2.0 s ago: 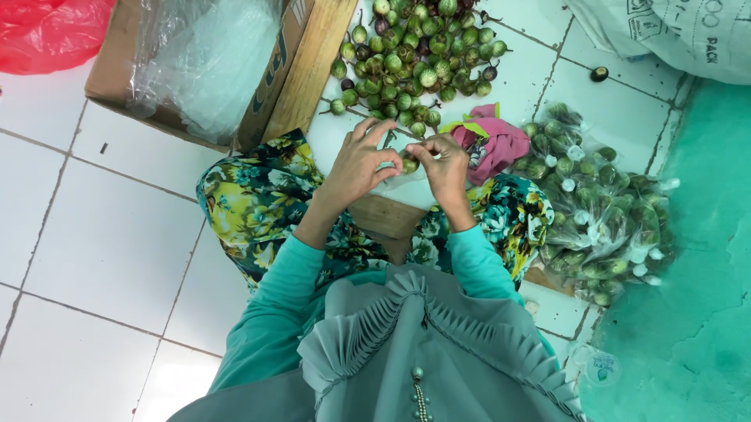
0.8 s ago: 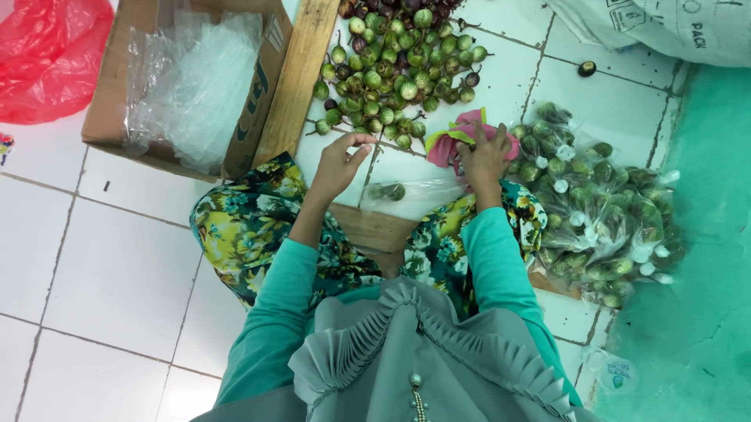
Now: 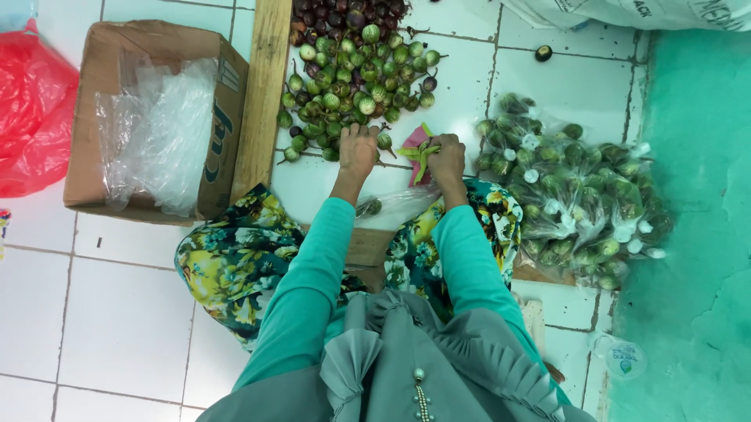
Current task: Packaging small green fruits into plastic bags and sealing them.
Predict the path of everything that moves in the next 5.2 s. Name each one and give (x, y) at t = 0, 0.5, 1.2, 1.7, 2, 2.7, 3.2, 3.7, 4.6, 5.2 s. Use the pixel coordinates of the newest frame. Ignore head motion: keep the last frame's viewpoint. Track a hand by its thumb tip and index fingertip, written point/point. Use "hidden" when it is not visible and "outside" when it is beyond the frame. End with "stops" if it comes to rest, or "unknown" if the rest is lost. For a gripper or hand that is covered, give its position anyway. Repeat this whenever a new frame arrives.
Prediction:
clear plastic bag: (397, 204) (397, 204) (397, 204) (397, 204) (397, 204) (377, 208) (356, 212) (326, 217) (313, 222) (350, 196)
pink cloth with yellow-green trim: (422, 154) (402, 188) (416, 158) (446, 159) (447, 149) stops
small green fruit: (372, 206) hidden hidden hidden hidden (357, 205) hidden hidden hidden hidden
small green fruit: hidden hidden hidden (399, 162) (385, 167) (376, 202) hidden hidden hidden (350, 202)
small green fruit: hidden hidden hidden hidden hidden (469, 133) (435, 147) (352, 170) (362, 179) (367, 183)
left hand: (373, 146)/(373, 133) (399, 170)/(394, 143) (406, 155)/(403, 159) (406, 158)/(394, 151) (390, 160)/(381, 159) (439, 196)/(448, 186) (385, 187)/(384, 182) (341, 201)/(339, 199) (326, 210)/(324, 207) (361, 219)/(350, 189)
right hand: (435, 152)/(433, 149) (405, 185)/(392, 163) (412, 169)/(426, 131) (457, 143)/(488, 120) (438, 151)/(436, 129) (491, 133)/(489, 143) (456, 143)/(457, 151) (369, 161)/(372, 164) (330, 187)/(336, 190) (352, 176)/(356, 180)

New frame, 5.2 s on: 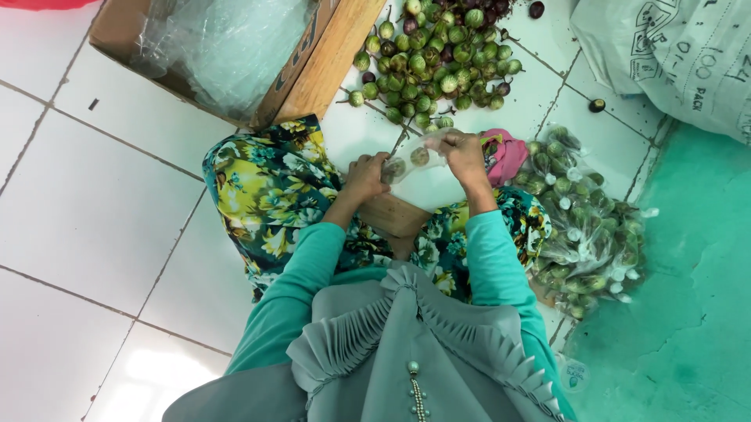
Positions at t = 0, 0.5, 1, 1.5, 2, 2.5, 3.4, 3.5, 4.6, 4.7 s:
clear plastic bag: (412, 161) (431, 150) (429, 150) (423, 160) (416, 161) (413, 158) (412, 159) (411, 158) (422, 167) (419, 161)
small green fruit: (395, 168) (406, 160) (405, 158) (411, 178) (410, 188) (407, 180) hidden hidden hidden hidden
small green fruit: (420, 156) (448, 147) (445, 151) (428, 151) (412, 167) (403, 160) hidden hidden hidden hidden
left hand: (388, 189)/(388, 156) (392, 179)/(390, 152) (391, 165)/(392, 148) (399, 183)/(404, 164) (405, 199)/(409, 181) (412, 197)/(398, 177) (411, 174)/(410, 155) (407, 174)/(410, 161) (402, 191)/(401, 170) (404, 186)/(401, 166)
right hand: (427, 142)/(427, 147) (473, 142)/(464, 137) (467, 146)/(460, 135) (449, 139)/(451, 148) (431, 141)/(426, 133) (447, 139)/(434, 135) (430, 138)/(418, 129) (430, 139)/(417, 128) (444, 146)/(437, 140) (438, 148)/(434, 145)

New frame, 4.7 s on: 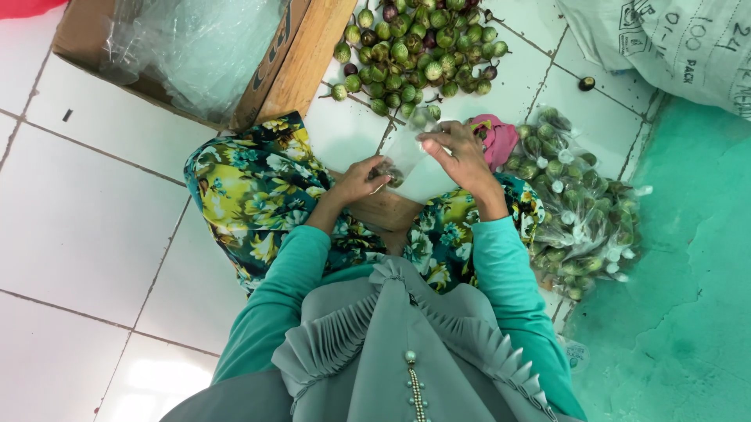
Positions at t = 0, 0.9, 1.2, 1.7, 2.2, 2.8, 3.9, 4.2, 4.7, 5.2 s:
clear plastic bag: (406, 156) (419, 178) (426, 206) (412, 200) (413, 210) (413, 219) (418, 213) (418, 223) (422, 219) (418, 225)
left hand: (394, 181)/(390, 160) (431, 196)/(433, 167) (425, 246)/(439, 222) (413, 233)/(414, 246) (407, 229)/(397, 250) (407, 238)/(379, 257) (417, 230)/(398, 251) (423, 234)/(403, 255) (413, 229)/(392, 249) (412, 217)/(398, 246)
right hand: (424, 142)/(420, 139) (413, 162)/(424, 156) (437, 184)/(441, 157) (494, 171)/(495, 107) (454, 176)/(457, 163) (458, 186)/(457, 170) (464, 194)/(470, 197) (434, 223)/(426, 205) (473, 188)/(467, 186) (443, 208)/(438, 212)

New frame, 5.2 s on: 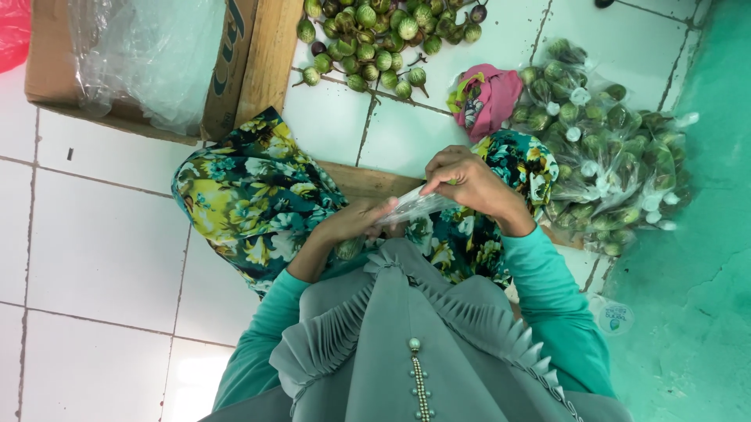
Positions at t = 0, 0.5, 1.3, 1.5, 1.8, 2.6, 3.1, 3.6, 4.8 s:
clear plastic bag: (405, 209) (402, 199) (400, 206) (401, 198) (373, 230) (390, 197) (388, 180) (381, 177) (379, 172)
left hand: (398, 200)/(389, 232) (400, 197)/(379, 230) (403, 207)/(388, 225) (395, 195)/(386, 219) (403, 189)/(393, 211) (392, 192)/(390, 209) (392, 176)/(394, 131) (371, 153)/(373, 153) (374, 165)/(373, 153)
right hand: (429, 187)/(422, 191) (427, 199)/(431, 195) (420, 193)/(420, 193) (424, 184)/(421, 187) (397, 201)/(384, 182) (404, 194)/(404, 191) (389, 154)/(391, 151) (372, 164)/(373, 157) (376, 164)/(377, 133)

